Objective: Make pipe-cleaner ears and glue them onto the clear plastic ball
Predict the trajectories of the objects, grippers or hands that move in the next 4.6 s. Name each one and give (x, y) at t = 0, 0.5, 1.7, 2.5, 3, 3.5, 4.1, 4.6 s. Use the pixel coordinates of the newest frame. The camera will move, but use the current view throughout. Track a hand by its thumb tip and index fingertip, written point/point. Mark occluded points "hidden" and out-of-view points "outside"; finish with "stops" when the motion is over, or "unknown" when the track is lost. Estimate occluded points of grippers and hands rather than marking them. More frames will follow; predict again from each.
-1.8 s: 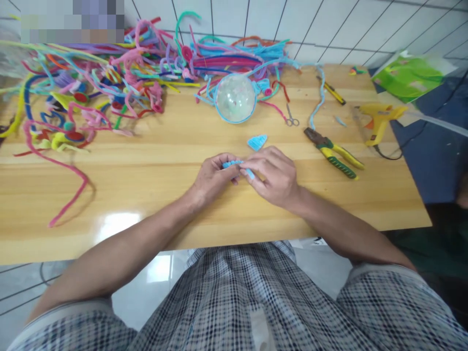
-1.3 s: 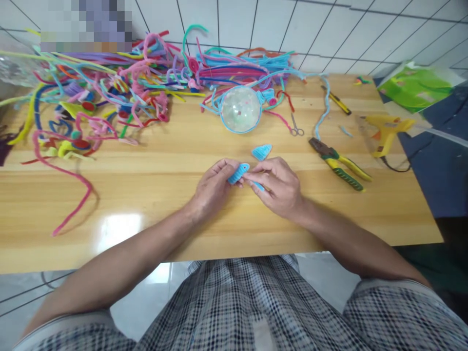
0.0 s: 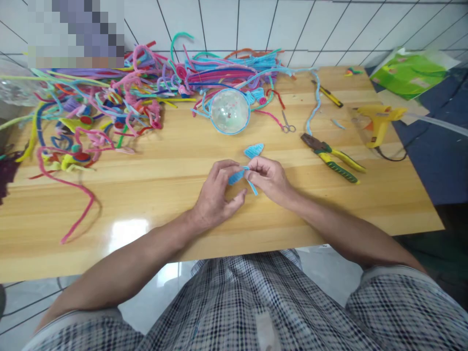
light blue triangular pipe-cleaner ear: (238, 176) (234, 180) (227, 170) (229, 173) (236, 182) (234, 183) (234, 181) (232, 171)
left hand: (244, 189)/(243, 171) (237, 181)/(238, 181) (231, 162)/(226, 168) (240, 166)/(236, 174) (243, 171)/(235, 173) (239, 169)/(236, 176) (242, 172)/(240, 185) (242, 170)/(240, 174)
right hand: (236, 173)/(249, 176) (237, 173)/(246, 178) (235, 181)/(229, 183) (240, 177)/(244, 179) (236, 178)/(244, 177) (239, 179)/(239, 172) (234, 178)/(240, 174) (243, 173)/(239, 168)

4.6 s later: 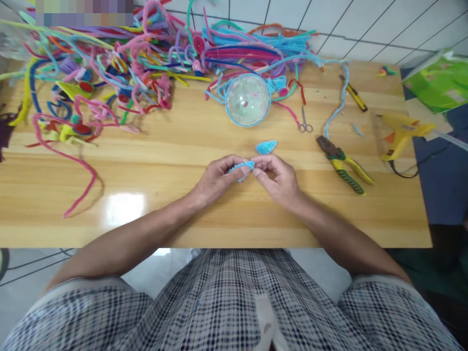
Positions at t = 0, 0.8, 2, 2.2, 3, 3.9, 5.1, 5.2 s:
light blue triangular pipe-cleaner ear: (242, 168) (242, 169) (284, 141) (277, 145) (274, 140) (267, 149) (270, 150) (272, 155)
left hand: (255, 170)/(249, 171) (257, 170)/(248, 171) (261, 159)/(256, 148) (259, 156)/(257, 147) (274, 143)/(264, 137) (276, 138)/(264, 145) (279, 150)/(271, 152) (283, 148)/(269, 156)
right hand: (252, 171)/(249, 165) (246, 173)/(246, 166) (293, 139)/(295, 133) (282, 144)/(285, 139) (282, 138)/(283, 136) (274, 148)/(274, 145) (273, 150)/(277, 148) (272, 153)/(274, 148)

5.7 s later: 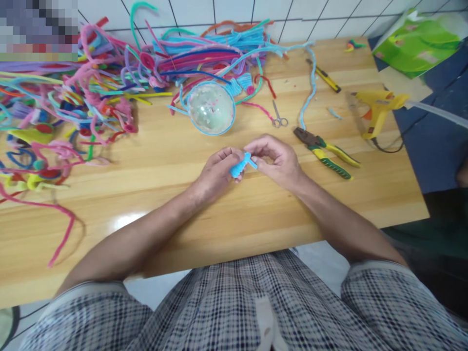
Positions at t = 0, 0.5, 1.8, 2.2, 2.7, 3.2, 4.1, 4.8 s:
light blue triangular pipe-cleaner ear: (240, 167) (245, 157) (247, 164) stops
left hand: (249, 154)/(240, 161) (256, 161)/(245, 160) (250, 160)/(249, 161) (250, 161)/(254, 163) (248, 154)/(246, 158) (250, 156)/(244, 161) (254, 159)/(245, 158) (254, 160)/(247, 160)
right hand: (244, 159)/(244, 155) (242, 161)/(252, 158) (240, 157)/(252, 161) (248, 155)/(253, 158) (243, 155)/(255, 153) (241, 159)/(247, 158) (248, 151)/(254, 157) (245, 152)/(254, 154)

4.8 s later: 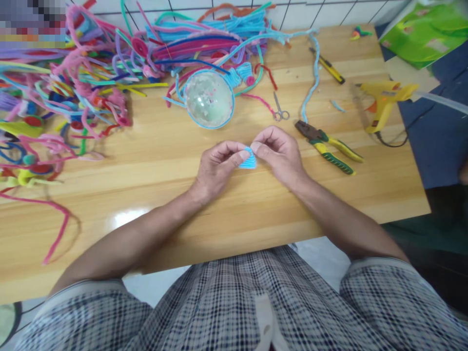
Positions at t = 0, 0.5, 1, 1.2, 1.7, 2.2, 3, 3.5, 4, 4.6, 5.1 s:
light blue triangular pipe-cleaner ear: (248, 159) (247, 157) (246, 148) (247, 150) (247, 157) (248, 157) (248, 156) (248, 159) stops
left hand: (254, 154)/(247, 154) (250, 154)/(248, 153) (252, 153)/(246, 152) (253, 155)/(246, 154) (253, 154)/(241, 150) (253, 155)/(242, 153) (249, 161)/(254, 157) (247, 145)/(245, 149) (252, 149)/(244, 154) (234, 141)/(243, 154) (250, 148)/(244, 153)
right hand: (245, 145)/(254, 148) (247, 145)/(249, 149) (246, 149)/(246, 149) (245, 150)/(245, 151) (245, 149)/(245, 152) (243, 152)/(248, 154) (249, 151)/(253, 156) (245, 150)/(251, 149) (241, 156)/(249, 152) (240, 154)/(249, 143) (241, 154)/(247, 144)

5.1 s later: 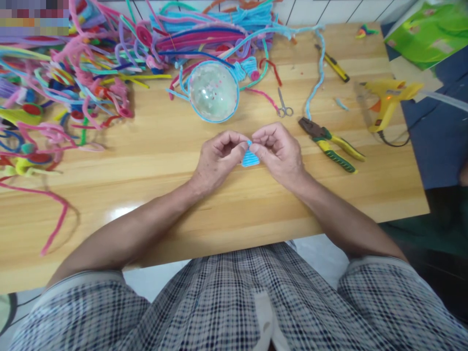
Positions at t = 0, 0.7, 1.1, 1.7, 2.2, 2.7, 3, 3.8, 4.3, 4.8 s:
light blue triangular pipe-cleaner ear: (250, 156) (250, 159) (253, 145) (254, 151) (248, 174) (246, 173) (241, 172) (232, 168) (230, 172) (228, 164)
left hand: (255, 141)/(247, 148) (255, 144)/(243, 147) (245, 132)/(245, 140) (248, 130)/(239, 149) (222, 116)/(225, 123) (227, 155)/(222, 163) (242, 170)/(233, 174) (235, 166)/(228, 173) (235, 167)/(229, 174) (238, 181)/(230, 151)
right hand: (244, 148)/(250, 139) (244, 150)/(250, 143) (246, 151)/(253, 144) (246, 156)/(247, 150) (245, 149)/(252, 156) (246, 169)/(249, 168) (233, 167)/(241, 158) (232, 166)/(237, 163) (227, 170)/(234, 161) (232, 161)/(236, 147)

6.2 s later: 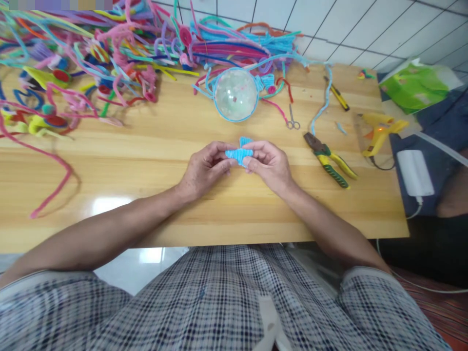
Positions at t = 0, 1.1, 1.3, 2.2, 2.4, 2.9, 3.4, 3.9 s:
left hand: (240, 163)/(236, 152) (242, 155)/(229, 162) (244, 155)/(232, 164) (245, 158)/(236, 165) (246, 159)/(234, 164) (242, 158)/(237, 157) (242, 167)/(236, 159) (239, 165)/(234, 163)
right hand: (240, 160)/(242, 150) (235, 166)/(244, 150) (234, 167)/(242, 152) (237, 165)/(245, 154) (248, 153)/(246, 156) (243, 155)/(250, 159) (241, 155)/(251, 162) (235, 164)/(249, 166)

